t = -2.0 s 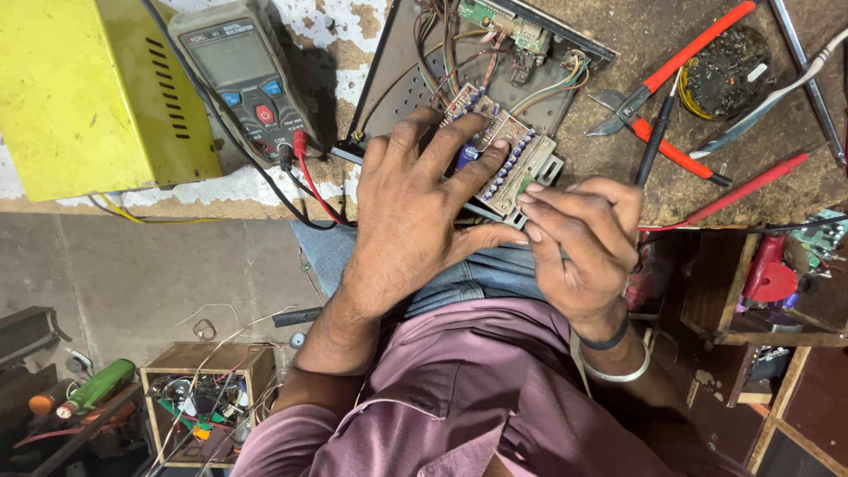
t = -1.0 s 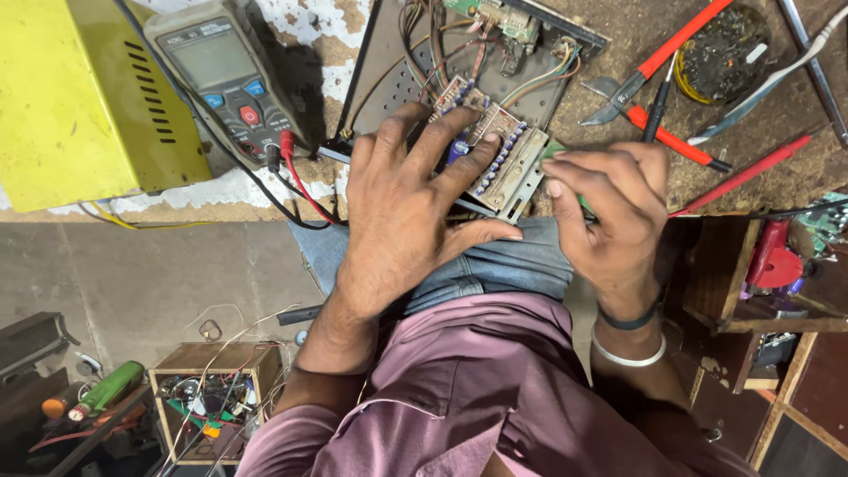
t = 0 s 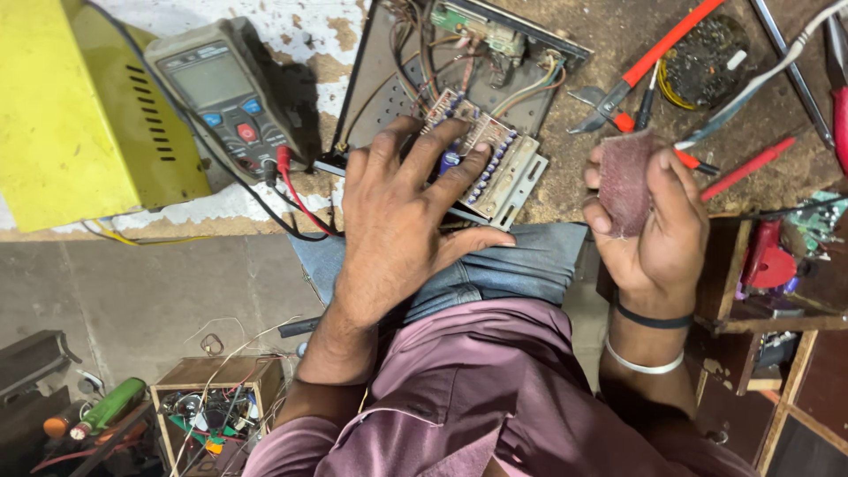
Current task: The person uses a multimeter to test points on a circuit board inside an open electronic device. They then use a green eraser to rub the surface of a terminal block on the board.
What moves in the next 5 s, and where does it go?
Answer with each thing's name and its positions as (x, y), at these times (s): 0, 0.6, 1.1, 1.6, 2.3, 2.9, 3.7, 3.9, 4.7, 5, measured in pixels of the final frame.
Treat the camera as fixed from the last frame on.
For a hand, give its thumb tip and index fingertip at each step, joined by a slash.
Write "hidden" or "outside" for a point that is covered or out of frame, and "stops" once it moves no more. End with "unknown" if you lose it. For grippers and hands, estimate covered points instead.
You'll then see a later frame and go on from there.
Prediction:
green-backed sandpaper piece: (625, 183) (548, 216) (569, 168) (543, 178) (609, 183) (566, 155) (612, 126) (598, 141) (565, 147) (595, 121)
right hand: (671, 156)/(634, 150) (531, 221)/(537, 194) (547, 186)/(550, 171) (535, 208)/(531, 186) (590, 189)/(591, 165) (550, 163)/(546, 146) (592, 142)/(590, 92) (553, 133)/(560, 107) (530, 134)/(536, 125) (576, 133)/(606, 93)

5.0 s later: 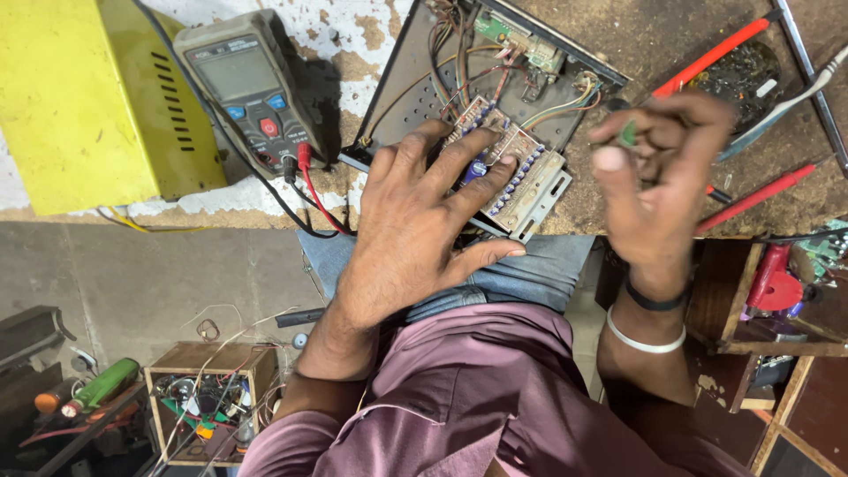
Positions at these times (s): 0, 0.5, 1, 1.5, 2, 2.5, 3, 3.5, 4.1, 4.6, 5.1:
green-backed sandpaper piece: (628, 136) (579, 173) (582, 176) (576, 166) (593, 178) (573, 172) (570, 172) (576, 164) (577, 161) (575, 163) (570, 164)
right hand: (609, 147)/(640, 109) (555, 192)/(554, 170) (549, 194)/(551, 174) (559, 197)/(558, 159) (568, 193)/(568, 169) (576, 187)/(552, 178) (573, 181)/(552, 180) (575, 183)/(557, 181) (581, 176)/(558, 177) stops

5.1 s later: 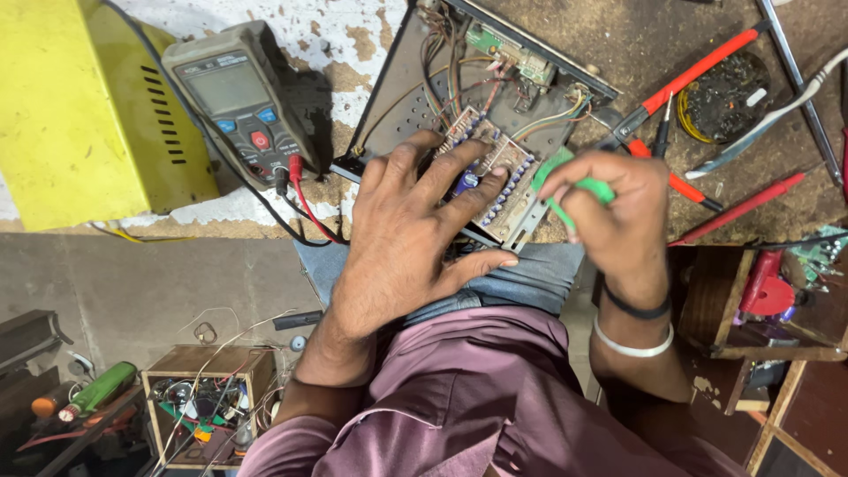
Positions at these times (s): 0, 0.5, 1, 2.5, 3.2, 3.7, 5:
green-backed sandpaper piece: (566, 176) (566, 179) (561, 189) (571, 162) (603, 163) (603, 168) (605, 175)
right hand: (573, 187)/(551, 190) (569, 188)/(550, 189) (567, 197)/(545, 198) (601, 158)/(575, 153) (590, 145)/(582, 145) (598, 154)/(587, 144) (576, 164)/(597, 148)

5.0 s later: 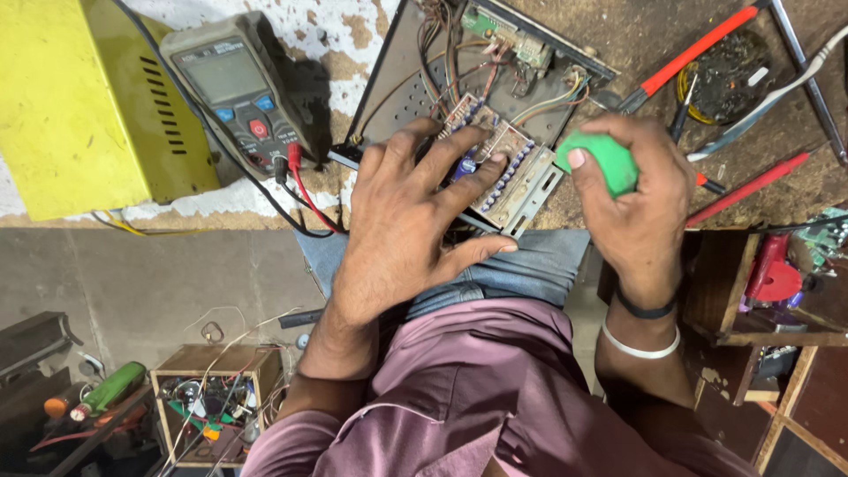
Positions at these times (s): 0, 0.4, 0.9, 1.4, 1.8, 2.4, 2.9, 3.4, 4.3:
green-backed sandpaper piece: (600, 162) (583, 184) (579, 180) (583, 176) (580, 186) (626, 171) (572, 190) (546, 221) (546, 215)
right hand: (571, 151)/(591, 135) (544, 187)/(567, 147) (546, 184)/(559, 152) (544, 180)/(568, 150) (542, 184)/(559, 156) (599, 171)/(606, 148) (531, 200)/(546, 177) (524, 236)/(535, 211) (519, 226)/(534, 198)

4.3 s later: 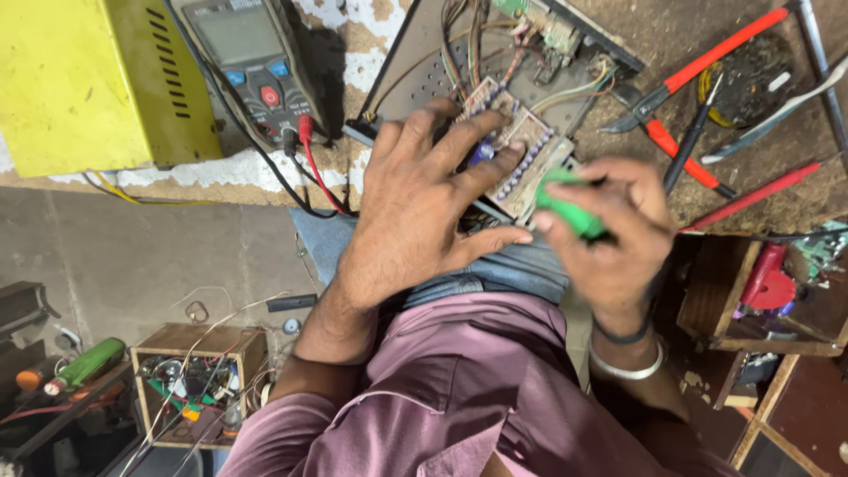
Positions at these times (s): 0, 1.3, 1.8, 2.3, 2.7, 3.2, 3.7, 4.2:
green-backed sandpaper piece: (567, 204) (561, 203) (561, 205) (558, 208) (550, 220) (603, 202) hidden hidden
right hand: (537, 215)/(557, 187) (554, 189)/(543, 193) (536, 197)/(543, 195) (540, 201)/(538, 198) (532, 207)/(537, 201) (614, 176)/(646, 159) (607, 190)/(621, 165) (579, 248)/(581, 248)

